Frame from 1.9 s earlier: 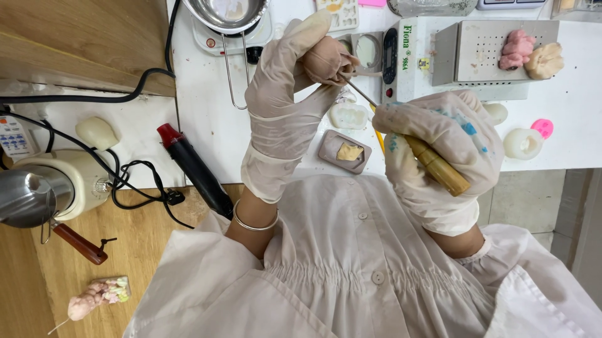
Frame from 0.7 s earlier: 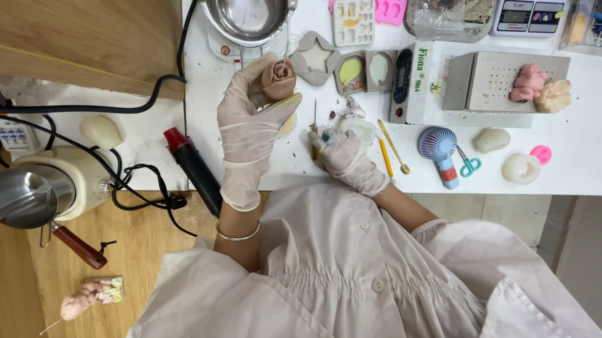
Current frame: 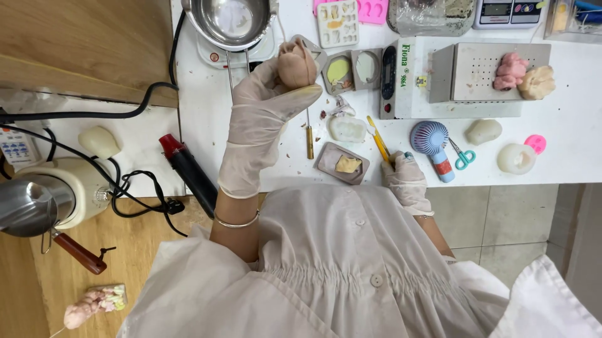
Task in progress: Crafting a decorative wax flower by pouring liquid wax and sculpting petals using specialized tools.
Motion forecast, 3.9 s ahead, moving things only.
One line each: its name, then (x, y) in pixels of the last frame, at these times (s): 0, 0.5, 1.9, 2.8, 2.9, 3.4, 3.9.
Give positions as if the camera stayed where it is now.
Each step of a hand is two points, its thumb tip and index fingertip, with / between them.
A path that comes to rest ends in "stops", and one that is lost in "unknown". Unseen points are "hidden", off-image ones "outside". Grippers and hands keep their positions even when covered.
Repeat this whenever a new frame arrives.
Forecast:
dusty pink wax rose: (296, 65) (313, 69) (311, 88) (211, 78) (207, 71) (221, 78) (258, 91)
long gold spoon: (381, 141) (382, 142) (395, 140) outside outside outside outside
steel melting pot with wire handle: (230, 16) (230, 16) (230, 16) (230, 16) (230, 16) (230, 16) outside
left hand: (313, 91)/(299, 57) (355, 79)/(332, 43) (349, 88)/(322, 64) (236, 73)/(207, 52) (233, 67)/(203, 46) (243, 74)/(221, 57) (275, 94)/(255, 79)
right hand: (384, 164)/(393, 160) (387, 164)/(392, 162) (401, 162)/(405, 156) outside outside outside outside

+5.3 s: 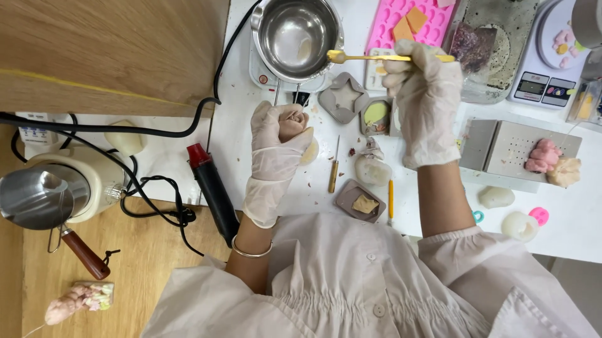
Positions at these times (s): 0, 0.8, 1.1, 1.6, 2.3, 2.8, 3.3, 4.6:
dusty pink wax rose: (293, 124) (331, 113) (332, 115) (334, 117) (306, 134) (307, 137) (320, 134) (296, 139)
long gold spoon: (390, 57) (442, 137) (442, 139) (447, 139) (395, 52) (352, 38) (361, 39) (398, 77)
steel melting pot with wire handle: (296, 38) (296, 38) (296, 38) (296, 38) (296, 38) (304, 40) (317, 37) (289, 47)
left hand: (312, 132)/(299, 112) (357, 121)/(337, 83) (357, 121)/(338, 86) (354, 123)/(339, 85) (336, 139)/(318, 114) (327, 145)/(314, 131) (333, 138)/(316, 118) (321, 144)/(309, 127)
right hand: (424, 48)/(403, 51) (491, 115)/(455, 126) (490, 111)/(451, 125) (489, 111)/(450, 123) (431, 36)/(412, 39) (367, 33)/(354, 29) (381, 31)/(366, 31) (441, 60)/(413, 65)

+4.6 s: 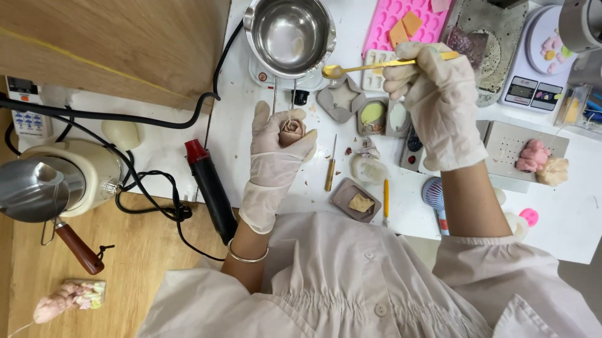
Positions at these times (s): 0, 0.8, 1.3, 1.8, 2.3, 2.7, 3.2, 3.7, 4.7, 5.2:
dusty pink wax rose: (292, 132) (344, 106) (348, 106) (357, 109) (360, 110) (334, 111) (319, 106) (334, 106) (331, 118) (265, 131)
long gold spoon: (391, 64) (462, 111) (441, 93) (447, 88) (444, 89) (374, 24) (293, 54) stops
left hand: (316, 137)/(305, 120) (362, 117)/(343, 71) (367, 115)/(346, 68) (387, 118)/(367, 75) (389, 120)/(371, 77) (356, 117)/(339, 85) (340, 110)/(326, 77) (353, 117)/(340, 72) (304, 138)/(329, 92) (237, 119)/(260, 102)
right hand: (432, 51)/(405, 57) (516, 85)/(475, 104) (511, 63)/(465, 83) (517, 68)/(469, 81) (539, 63)/(480, 72) (414, 5)/(389, 19) (348, 64)/(351, 41) (352, 125)/(358, 113) (360, 93)/(358, 87) (360, 39)/(370, 25)

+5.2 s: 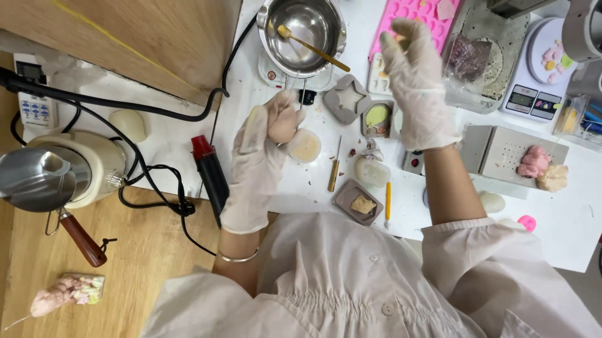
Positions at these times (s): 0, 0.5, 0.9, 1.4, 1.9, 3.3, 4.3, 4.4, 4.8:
dusty pink wax rose: (284, 125) (275, 133) (289, 135) (303, 137) (320, 139) (328, 136) hidden hidden hidden
long gold spoon: (314, 50) (309, 42) (314, 37) (327, 26) (374, 21) (380, 27) (378, 36) (378, 37) (374, 49)
steel melting pot with wire handle: (301, 35) (301, 35) (301, 35) (301, 35) (324, 22) (335, 25) (335, 30) (337, 30) (330, 27)
left hand: (258, 111)/(280, 97) (256, 118)/(282, 113) (278, 113)/(310, 113) (309, 128)/(324, 116) (331, 120)/(328, 121) (334, 127)/(323, 132) (316, 132)/(323, 120) (316, 131)/(324, 117) (325, 107)/(313, 124)
right hand: (381, 39)/(391, 26) (337, 51)/(340, 52) (338, 45)/(339, 38) (354, 22)/(340, 17) (399, 21)/(385, 16) (409, 24)/(393, 25) (410, 37)/(394, 39) (410, 38)/(394, 40) (403, 41)/(386, 50)

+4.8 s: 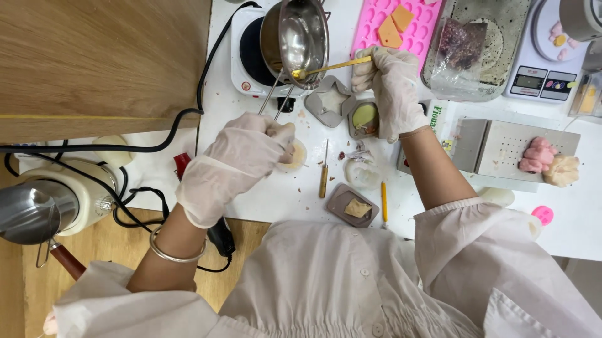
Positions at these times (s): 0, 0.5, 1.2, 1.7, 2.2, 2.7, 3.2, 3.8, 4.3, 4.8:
dusty pink wax rose: hidden (242, 155) (229, 152) (290, 109) (293, 111) (305, 117) (312, 117) (314, 115) (311, 116) (297, 119)
long gold spoon: (339, 65) (348, 41) (385, 74) (401, 136) (384, 132) (389, 132) (398, 122) (399, 114) (394, 117) (452, 45)
steel melting pot with wire handle: (295, 42) (278, 54) stops
left hand: (292, 131)/(283, 148) (232, 134)/(259, 148) (201, 126)/(234, 114) (256, 85)/(280, 79) (265, 88)/(291, 88) (279, 95)/(300, 94) (288, 92)/(307, 92) (292, 89)/(311, 91) (287, 90)/(309, 92) (277, 92)/(294, 94)
right hand: (378, 46)/(361, 57) (406, 23)/(379, 28) (465, 65)/(430, 80) (514, 153)/(458, 154) (493, 141)/(441, 149) (498, 136)/(447, 150) (512, 132)/(451, 135) (514, 122)/(454, 126) (511, 129)/(451, 131) (546, 60)/(494, 57)

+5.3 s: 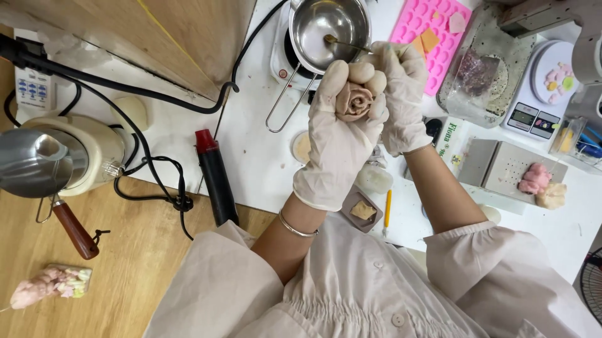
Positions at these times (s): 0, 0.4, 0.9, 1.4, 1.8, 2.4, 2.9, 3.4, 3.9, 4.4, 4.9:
dusty pink wax rose: (354, 101) (348, 112) (432, 158) (520, 213) (554, 238) (549, 245) (505, 220) outside outside outside (508, 149)
left hand: (334, 67)/(353, 73) (325, 73)/(356, 93) (430, 125)/(444, 138) (512, 182)/(531, 193) (544, 208)/(567, 216) (541, 216)/(565, 226) (474, 185)/(511, 189) (555, 163)/(576, 122) (599, 218)/outside (422, 181)/(427, 170) (388, 202)/(388, 189)
right hand: (388, 46)/(379, 47) (413, 112)/(421, 87) (470, 198)/(528, 152) (551, 253)/outside (601, 286)/outside (559, 290)/outside (487, 243)/(535, 206) outside/(601, 132) outside outside/(599, 153) (491, 159)/(507, 137)

